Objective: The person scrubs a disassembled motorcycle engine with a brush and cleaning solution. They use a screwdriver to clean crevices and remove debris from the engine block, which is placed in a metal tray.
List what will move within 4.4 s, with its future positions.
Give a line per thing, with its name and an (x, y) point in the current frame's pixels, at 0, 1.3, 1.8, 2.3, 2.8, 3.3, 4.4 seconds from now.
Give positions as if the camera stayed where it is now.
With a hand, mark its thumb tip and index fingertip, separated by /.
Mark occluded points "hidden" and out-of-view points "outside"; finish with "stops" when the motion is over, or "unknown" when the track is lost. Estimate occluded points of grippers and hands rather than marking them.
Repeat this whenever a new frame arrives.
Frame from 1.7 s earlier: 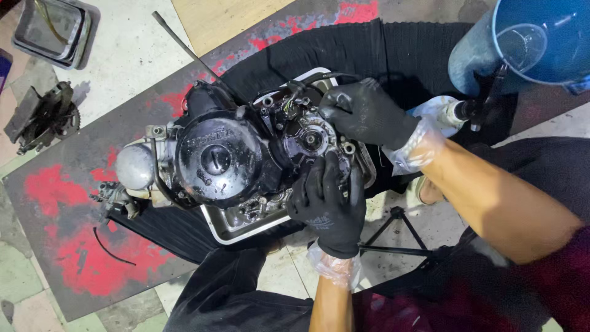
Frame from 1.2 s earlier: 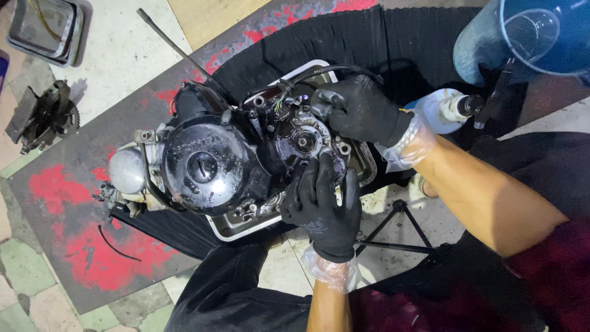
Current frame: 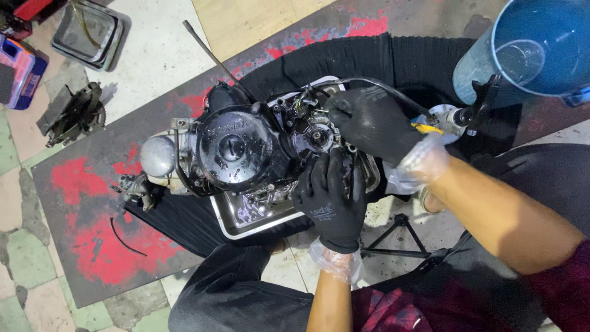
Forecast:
yellow-handled screwdriver: (383, 120) (385, 141) (382, 141) (384, 143) (378, 156) (372, 169) (360, 161)
left hand: (356, 168)/(334, 150) (408, 191)/(406, 180) (377, 173)/(367, 147) (376, 163)/(356, 135) (384, 165)/(348, 127) (375, 163)/(357, 130) (367, 175)/(358, 137)
right hand: (332, 115)/(329, 112) (400, 162)/(398, 156) (399, 155)/(387, 132) (399, 157)/(388, 134) (377, 168)/(359, 128) (366, 175)/(362, 149) (367, 180)/(363, 158)

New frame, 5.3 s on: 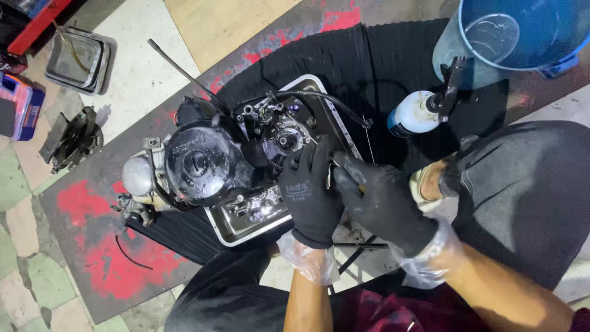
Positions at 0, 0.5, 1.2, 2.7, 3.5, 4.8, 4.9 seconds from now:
left hand: (337, 171)/(327, 137) (330, 168)/(324, 137) (332, 167)/(328, 135) (334, 164)/(328, 130) (331, 166)/(328, 133) (333, 164)/(314, 128) (341, 168)/(328, 136)
right hand: (333, 172)/(332, 153) (332, 177)/(329, 165) (337, 168)/(331, 155) (336, 175)/(329, 173) (332, 178)/(329, 170) (312, 180)/(322, 176) (304, 168)/(313, 169)

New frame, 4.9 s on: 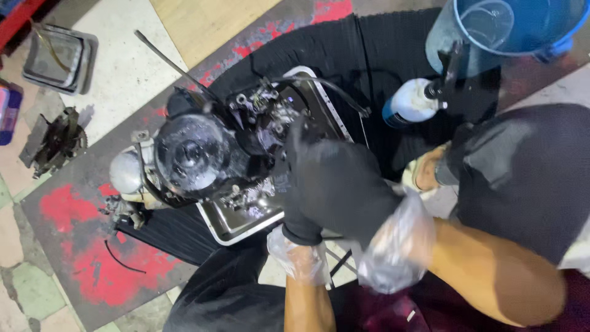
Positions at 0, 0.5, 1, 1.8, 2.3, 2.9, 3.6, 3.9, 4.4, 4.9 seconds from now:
yellow-handled screwdriver: hidden (335, 133) (331, 98) (324, 83) (324, 82) (325, 81) (332, 121) (327, 132) (326, 137) (325, 141)
left hand: (339, 161)/(325, 129) (333, 154)/(318, 126) (335, 161)/(322, 125) (335, 159)/(322, 121) (335, 161)/(326, 127) (336, 158)/(326, 126) (332, 163)/(325, 130) (333, 164)/(325, 131) (333, 161)/(328, 143) (334, 165)/(328, 141)
right hand: (302, 163)/(311, 164) (337, 148)/(334, 140) (358, 104)/(363, 96) (332, 98)/(336, 92) (330, 100)/(334, 95) (335, 89)/(340, 75) (343, 128)/(339, 115) (337, 145)/(333, 126) (340, 150)/(330, 134) (336, 154)/(329, 135)

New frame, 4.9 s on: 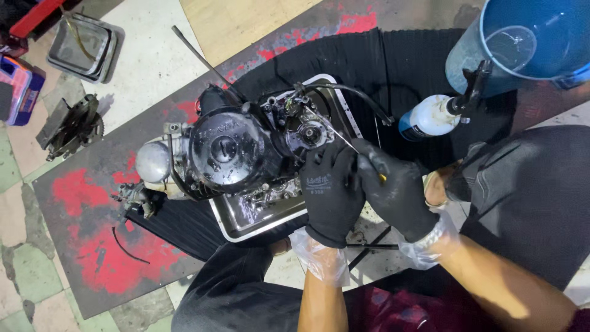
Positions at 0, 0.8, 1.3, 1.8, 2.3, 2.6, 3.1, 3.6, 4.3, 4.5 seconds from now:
yellow-handled screwdriver: (350, 146) (350, 142) (354, 142) (355, 144) (352, 145) (353, 145) (351, 144) (353, 146) (364, 160) (358, 160)
left hand: (357, 170)/(354, 146) (354, 167)/(352, 147) (358, 166)/(354, 149) (358, 166)/(357, 150) (356, 167)/(355, 149) (358, 166)/(356, 150) (357, 169)/(354, 152) (357, 170)/(357, 154) (357, 220)/(351, 217) (359, 198)/(346, 203)
right hand: (360, 160)/(355, 140) (362, 160)/(355, 142) (367, 161)/(359, 144) (368, 166)/(362, 149) (364, 163)/(358, 147) (365, 163)/(358, 147) (366, 162)/(359, 146) (365, 163)/(358, 149) (371, 175)/(367, 158) (362, 170)/(359, 157)

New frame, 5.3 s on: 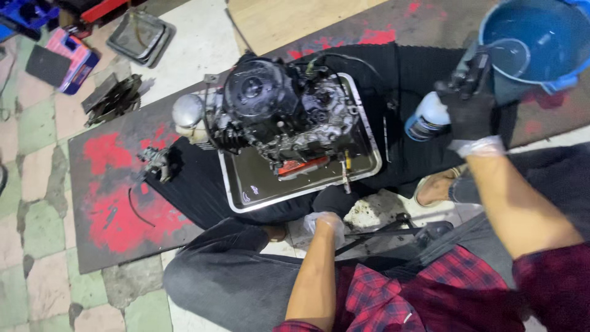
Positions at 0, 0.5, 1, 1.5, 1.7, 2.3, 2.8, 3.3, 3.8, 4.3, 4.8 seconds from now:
spray bottle with black trigger: (435, 111) (396, 169) (318, 216) (332, 206) (392, 166) (409, 120) (382, 192) (366, 206) (366, 201) (390, 180) (416, 194)
pink and white toothbrush: (346, 180) (344, 171) (345, 167) (345, 164) (348, 160) (342, 169) (340, 169) (339, 168) (339, 168) (339, 173) (339, 188)
left hand: (360, 188)/(349, 195) (356, 183)/(347, 191) (359, 173)/(353, 176) (357, 179)/(353, 183) (349, 172)/(347, 182) (350, 179)/(350, 193) (343, 179)/(344, 190) (344, 179)/(342, 188) (344, 180)/(344, 190) (343, 181)/(342, 190) (345, 203)/(342, 207)
right hand: (442, 90)/(486, 60) (378, 162)/(368, 128) (297, 181)/(287, 159) (327, 175)/(312, 144) (391, 140)/(392, 112) (423, 93)/(440, 73) (364, 179)/(356, 161) (341, 188)/(336, 182) (343, 178)/(339, 164) (389, 135)/(393, 124) (386, 173)/(384, 157)

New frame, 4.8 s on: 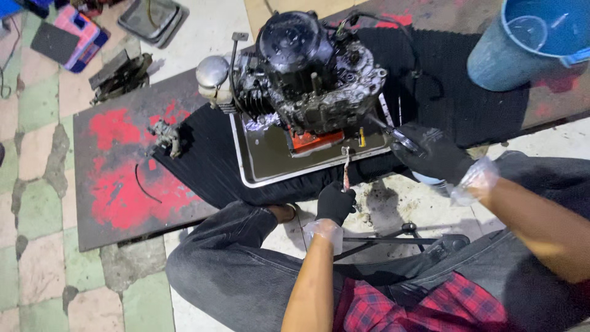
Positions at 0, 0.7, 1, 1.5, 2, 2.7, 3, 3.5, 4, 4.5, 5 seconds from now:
spray bottle with black trigger: (426, 164) (446, 151) (447, 149) (467, 115) (462, 133) (455, 104) stops
pink and white toothbrush: (347, 175) (344, 179) (338, 178) (354, 173) (359, 173) (385, 171) (392, 162) (376, 129) (358, 141) (347, 144) (363, 134)
left hand: (352, 189)/(349, 194) (349, 193)/(349, 194) (342, 189)/(342, 192) (358, 188)/(355, 191) (362, 189)/(362, 189) (387, 186)/(388, 188) (395, 186)/(395, 188) (374, 121)/(375, 94) (371, 106)/(366, 80) (374, 100)/(368, 75) (370, 104)/(364, 78)
right hand: (396, 151)/(394, 137) (405, 129)/(403, 120) (404, 137)/(398, 125) (426, 103)/(421, 85) (438, 89)/(445, 76) (439, 93)/(458, 85) (386, 168)/(385, 166) (379, 149)/(375, 146) (360, 151)/(344, 154) (342, 163)/(336, 153) (356, 156)/(358, 144)

